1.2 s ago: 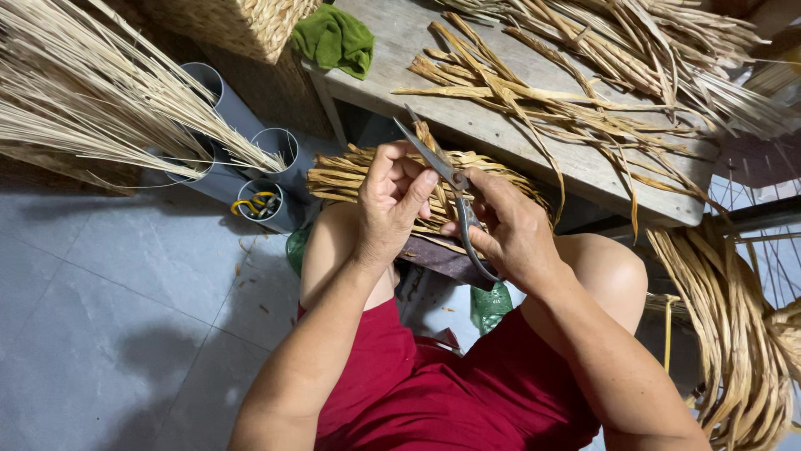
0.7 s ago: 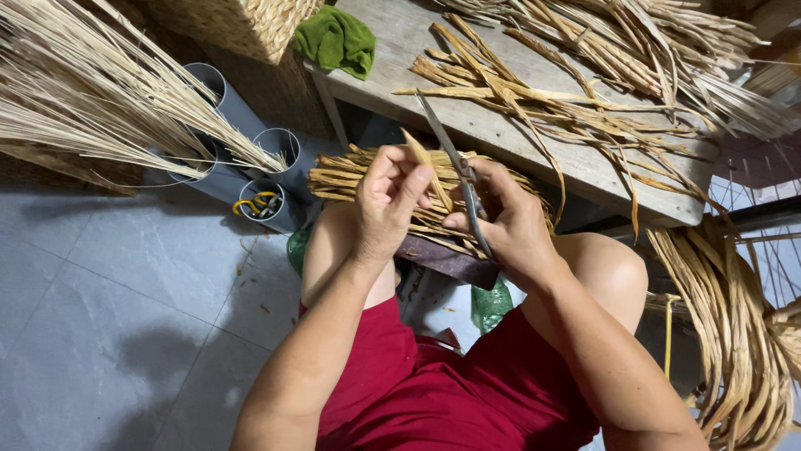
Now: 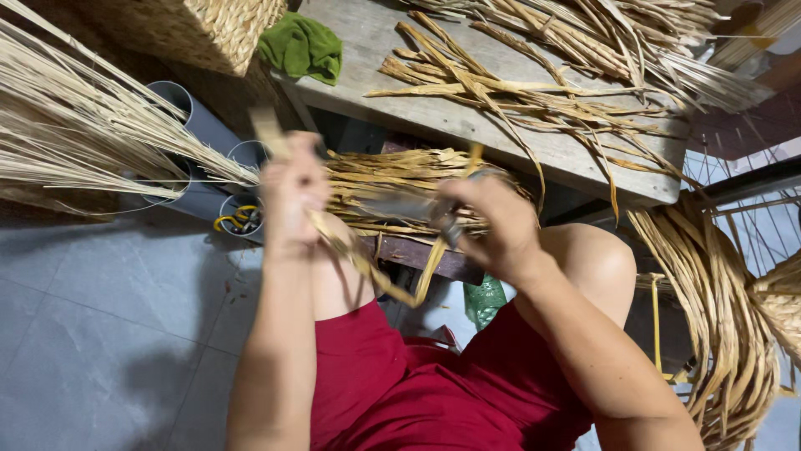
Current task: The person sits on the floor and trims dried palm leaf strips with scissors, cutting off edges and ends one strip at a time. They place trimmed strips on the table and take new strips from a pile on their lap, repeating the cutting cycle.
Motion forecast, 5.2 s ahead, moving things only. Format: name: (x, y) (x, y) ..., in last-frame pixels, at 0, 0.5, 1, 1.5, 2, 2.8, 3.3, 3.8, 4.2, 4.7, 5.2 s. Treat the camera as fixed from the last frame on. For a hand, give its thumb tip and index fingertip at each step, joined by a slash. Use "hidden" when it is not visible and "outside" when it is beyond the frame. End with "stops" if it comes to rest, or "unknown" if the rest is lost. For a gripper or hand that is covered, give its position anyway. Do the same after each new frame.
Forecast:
metal scissors: (441, 210) (376, 288) (488, 157) (482, 168) (496, 135) (580, 156) (655, 56) (547, 54) (527, 70) (491, 94) (459, 129)
long dried palm leaf strip: (407, 298) (384, 348) (369, 293) (372, 300) (367, 272) (447, 154) hidden hidden hidden hidden hidden
dried palm leaf strip: hidden hidden hidden hidden hidden hidden hidden hidden hidden (466, 113) (421, 113)
left hand: (295, 145)/(315, 144) (369, 155)/(385, 143) (361, 174)/(376, 156) (380, 206)/(398, 195) (380, 194)/(385, 171) (250, 107)/(286, 67) (373, 47)/(356, 24) (420, 156)/(419, 153) (437, 153)/(431, 151) (454, 109)/(446, 97) (393, 89)/(415, 91)
right hand: (447, 215)/(448, 185) (412, 298)/(374, 270) (477, 203)/(482, 149) (479, 205)/(473, 165) (488, 190)/(492, 150) (570, 172)/(570, 129) (667, 61)/(677, 29) (554, 96)/(558, 56) (527, 108)/(534, 77) (483, 130)/(489, 93) (461, 164)/(459, 124)

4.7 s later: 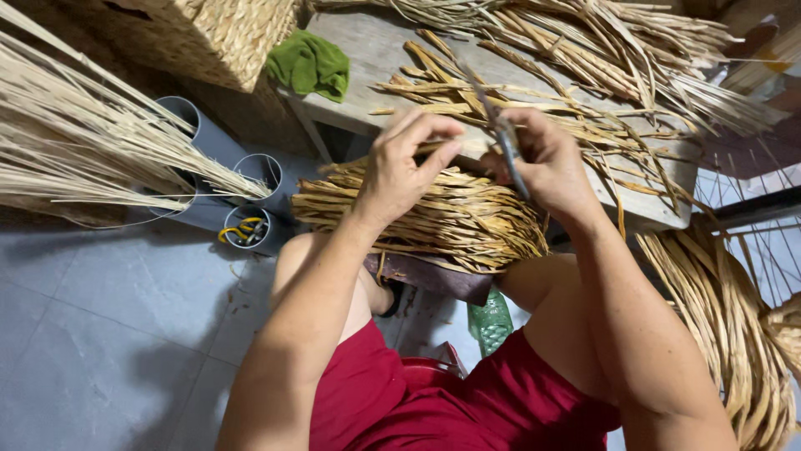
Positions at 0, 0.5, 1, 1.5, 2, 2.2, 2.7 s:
metal scissors: (497, 125) (463, 160) (526, 181) (501, 141) (504, 147) (491, 151) (482, 158)
dried palm leaf strip: (471, 145) (425, 144) (349, 157) (401, 153) (404, 168) (400, 171) (391, 175)
left hand: (458, 144)/(450, 132) (397, 120)/(419, 121) (320, 105)/(342, 89) (405, 160)/(413, 143) (409, 176)/(405, 157) (409, 176)/(403, 159) (395, 179)/(390, 163)
right hand: (488, 161)/(495, 124) (465, 195)/(464, 156) (521, 227)/(513, 173) (488, 192)/(500, 134) (495, 193)/(502, 144) (490, 204)/(495, 155) (483, 206)/(483, 164)

